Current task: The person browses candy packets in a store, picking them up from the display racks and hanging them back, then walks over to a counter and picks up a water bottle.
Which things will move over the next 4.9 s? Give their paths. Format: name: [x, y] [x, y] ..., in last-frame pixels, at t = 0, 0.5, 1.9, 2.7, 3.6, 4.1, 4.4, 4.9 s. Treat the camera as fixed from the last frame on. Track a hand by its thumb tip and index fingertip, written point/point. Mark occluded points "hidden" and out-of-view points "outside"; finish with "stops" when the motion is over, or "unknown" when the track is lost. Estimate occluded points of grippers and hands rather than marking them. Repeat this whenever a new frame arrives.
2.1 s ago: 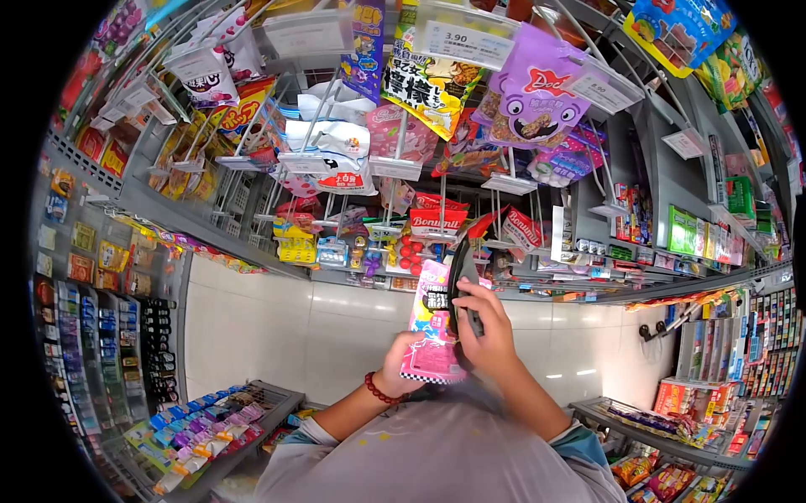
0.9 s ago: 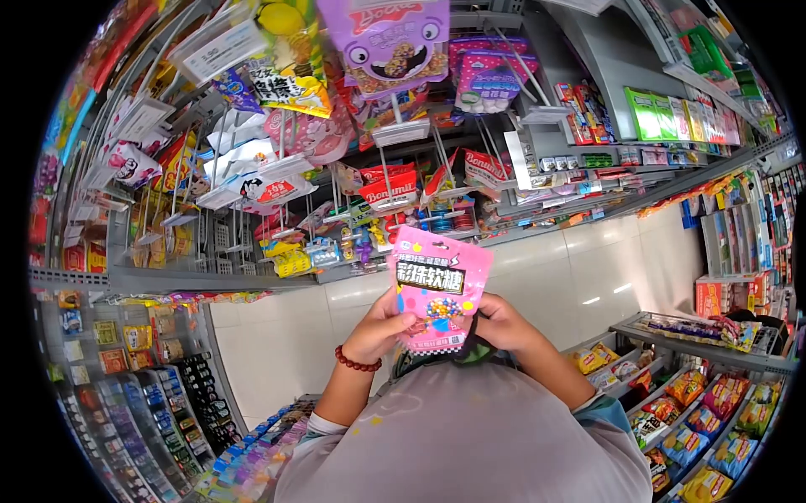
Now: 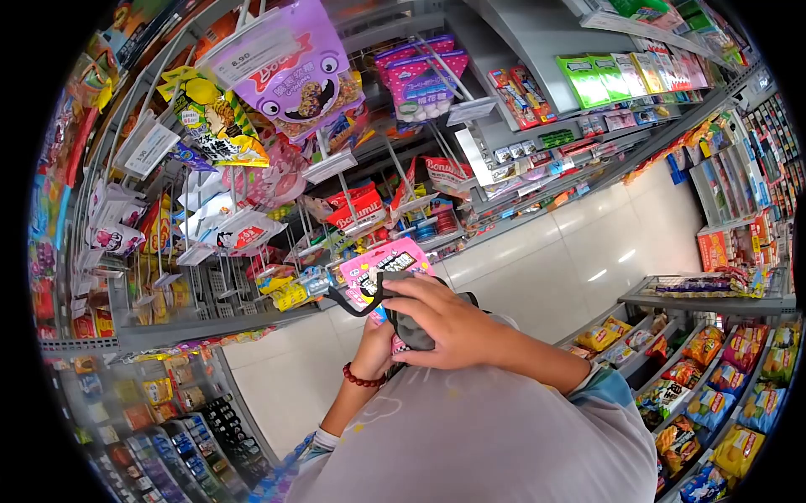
pink candy packet: [388, 287] [435, 287] [428, 102] [428, 66] [418, 61] [418, 60] [403, 36] [384, 21]
gray and green cleaning cloth: [403, 314] [430, 285] [477, 297] [537, 248] [543, 246] [516, 258] [496, 277] [477, 288]
left hand: [402, 311]/[407, 289] [394, 299]/[412, 275] [402, 46]/[405, 36] [388, 13]/[379, 10] [371, 13]/[369, 9] [444, 82]/[366, 59] [412, 53]/[335, 49] [391, 55]/[319, 44]
right hand: [404, 352]/[391, 304] [429, 315]/[409, 290] [494, 273]/[485, 270] [546, 223]/[539, 223] [545, 217]/[539, 216] [528, 228]/[520, 228] [501, 249]/[492, 250] [484, 262]/[475, 263]

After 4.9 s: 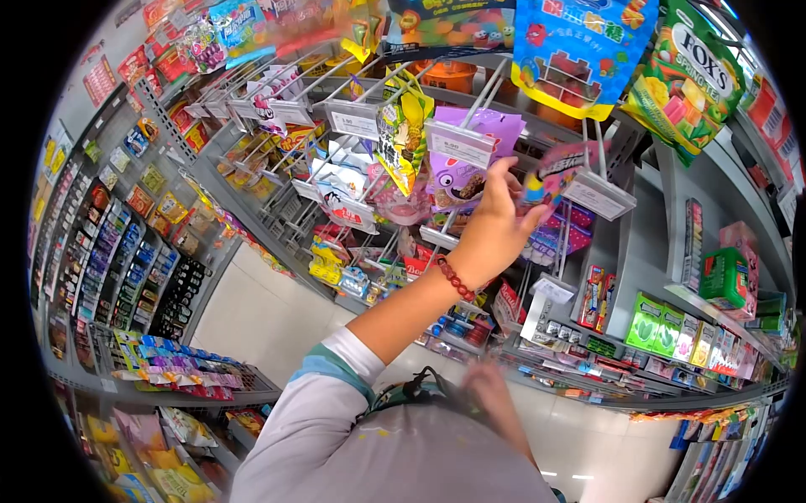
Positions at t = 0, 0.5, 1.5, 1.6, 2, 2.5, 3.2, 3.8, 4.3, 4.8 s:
pink candy packet: [557, 176] [549, 193] stops
purple Docile candy packet: [469, 158] [469, 158] [467, 252] [464, 264] [461, 286] [461, 293] [440, 323] [450, 336] [463, 344] [464, 350]
gray and green cleaning cloth: [451, 395] [458, 392] [482, 355] [475, 365] [464, 373] [454, 369] [464, 387] [478, 406] [495, 415] [492, 415]
left hand: [538, 210]/[505, 162] [459, 195]/[426, 157] [436, 280]/[441, 260] [431, 290]/[434, 272] [430, 308]/[433, 289] [423, 308]/[428, 287] [413, 366]/[420, 359] [425, 386]/[420, 386] [440, 395]/[447, 391] [445, 399]/[461, 385]
right hand: [472, 384]/[466, 379] [471, 365]/[463, 375] [481, 319]/[483, 312] [476, 329]/[476, 319] [471, 343]/[468, 333] [469, 342]/[460, 329] [475, 356]/[463, 343] [477, 372]/[471, 369] [500, 380]/[487, 370] [504, 380]/[486, 366]

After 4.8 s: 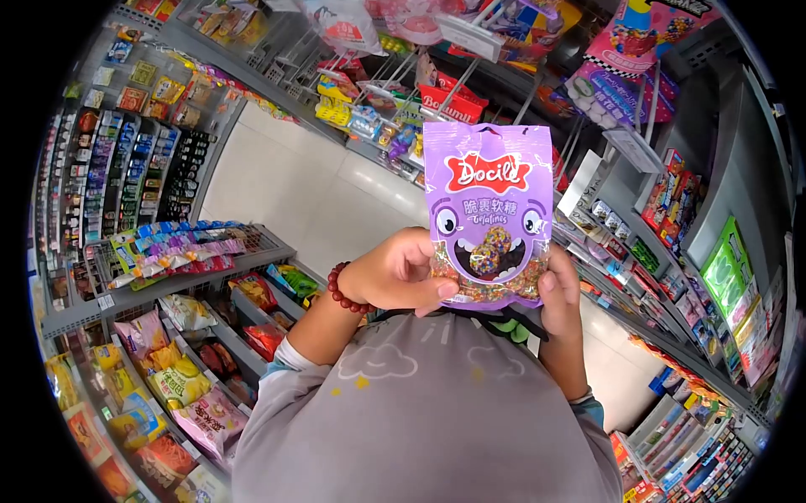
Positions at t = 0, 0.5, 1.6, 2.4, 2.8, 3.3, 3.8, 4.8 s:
purple Docile candy packet: [489, 215] [474, 211] [424, 203] [381, 202] [389, 189] [359, 199] [366, 210] [462, 223]
gray and green cleaning cloth: [513, 327] [503, 318] [464, 305] [438, 294] [396, 291] [372, 300] [412, 304] [512, 282]
left hand: [447, 290]/[477, 272] [435, 282]/[461, 269] [404, 225]/[434, 240] [376, 231]/[410, 215] [352, 225]/[357, 238] [328, 234]/[341, 237] [344, 248]/[362, 245] [475, 288]/[480, 284]
right hand: [540, 276]/[517, 247] [530, 269]/[507, 240] [468, 250]/[453, 240] [441, 231]/[437, 237] [415, 237]/[412, 239] [388, 243]/[386, 249] [411, 250]/[412, 256] [502, 325]/[523, 276]

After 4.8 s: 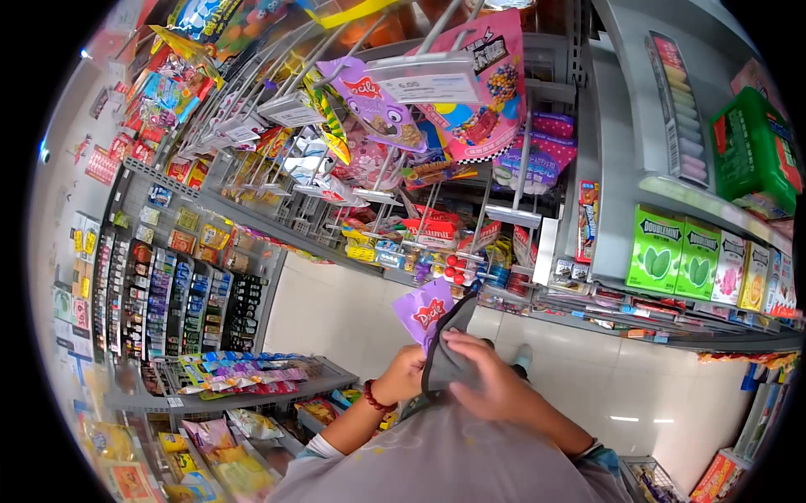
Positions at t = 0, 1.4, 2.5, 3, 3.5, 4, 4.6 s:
purple Docile candy packet: [424, 321] [440, 371] [449, 364] [476, 364] [473, 365] [479, 353] [452, 343]
gray and green cleaning cloth: [448, 352] [492, 388] [501, 414] [533, 395] [536, 391] [543, 378] [507, 402]
left hand: [447, 366]/[452, 362] [446, 393]/[456, 403] [468, 394]/[475, 380] [476, 404]/[471, 361] [482, 403]/[475, 370] [486, 389]/[483, 363] [461, 356]/[463, 332]
right hand: [454, 386]/[451, 346] [506, 418]/[497, 403] [502, 382]/[495, 362] [519, 375]/[518, 366] [518, 373]/[516, 361] [524, 365]/[523, 350] [504, 360]/[492, 356]

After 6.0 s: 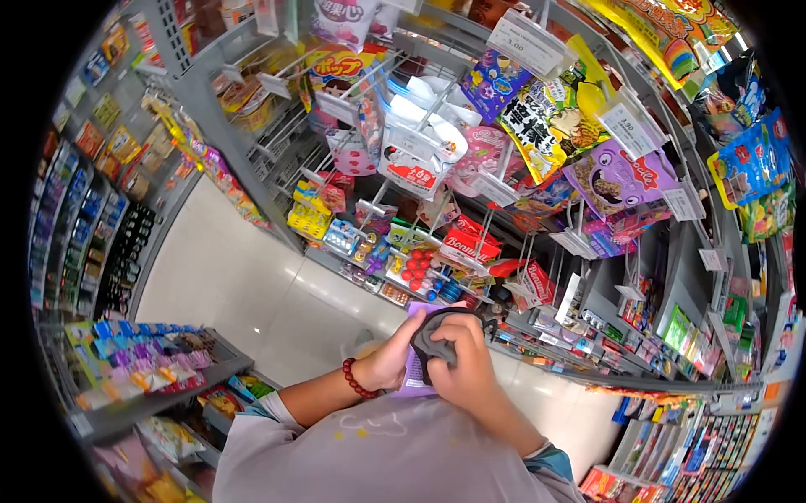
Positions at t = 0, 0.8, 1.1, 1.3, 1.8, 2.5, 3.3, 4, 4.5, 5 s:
purple Docile candy packet: [419, 352] [371, 301] [370, 308] [372, 309] [409, 315] [418, 323] [598, 264] [646, 217] stops
gray and green cleaning cloth: [441, 337] [387, 370] [385, 374] [385, 376] [384, 369] [388, 380] [471, 395] [541, 389] [539, 384] [535, 381]
left hand: [424, 310]/[460, 310] [347, 268]/[384, 267] [351, 270]/[388, 276] [351, 271]/[390, 278] [354, 281]/[367, 277] [423, 312]/[433, 308] [612, 239]/[603, 226] [657, 182]/[647, 165] [658, 175]/[649, 163] [652, 168]/[644, 158]
right hand: [435, 354]/[437, 334] [381, 342]/[376, 350] [386, 343]/[382, 335] [388, 344]/[385, 339] [391, 343]/[391, 337] [380, 366]/[390, 358] [480, 380]/[488, 382] [557, 373]/[557, 376] [557, 367]/[555, 370] [553, 365]/[552, 369]

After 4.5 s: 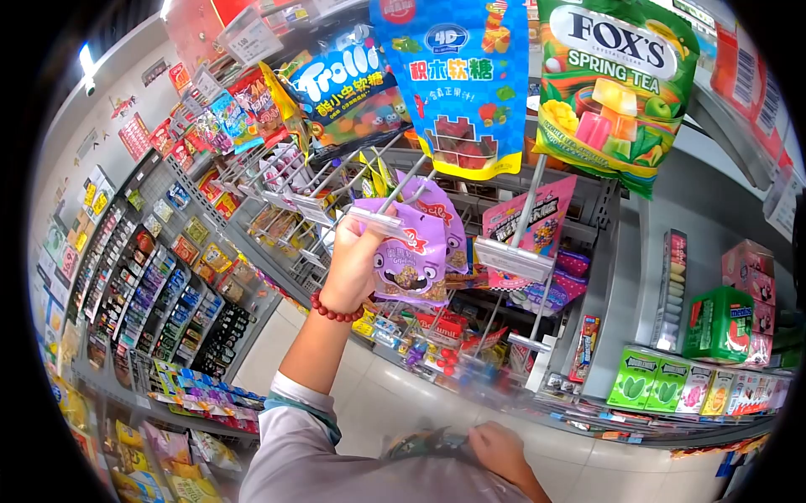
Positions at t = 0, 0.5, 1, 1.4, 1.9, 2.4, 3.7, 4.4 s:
purple Docile candy packet: [405, 254] [411, 254] [411, 245] [410, 235] [417, 234] [403, 225] hidden hidden
gray and green cleaning cloth: [447, 445] [443, 442] [441, 441] [443, 439] [445, 437] [443, 439] [187, 320] [154, 323]
left hand: [384, 216]/[391, 208] [381, 213]/[385, 207] [381, 196]/[384, 207] [384, 191]/[383, 208] [399, 190]/[398, 209] [337, 314]/[334, 297] [188, 320]/[188, 324] [153, 324]/[157, 323]
right hand: [472, 432]/[478, 436] [468, 430]/[475, 435] [465, 429]/[471, 435] [466, 428]/[473, 433] [468, 424]/[474, 430] [457, 421]/[460, 418] [181, 310]/[182, 314] [153, 318]/[154, 318]

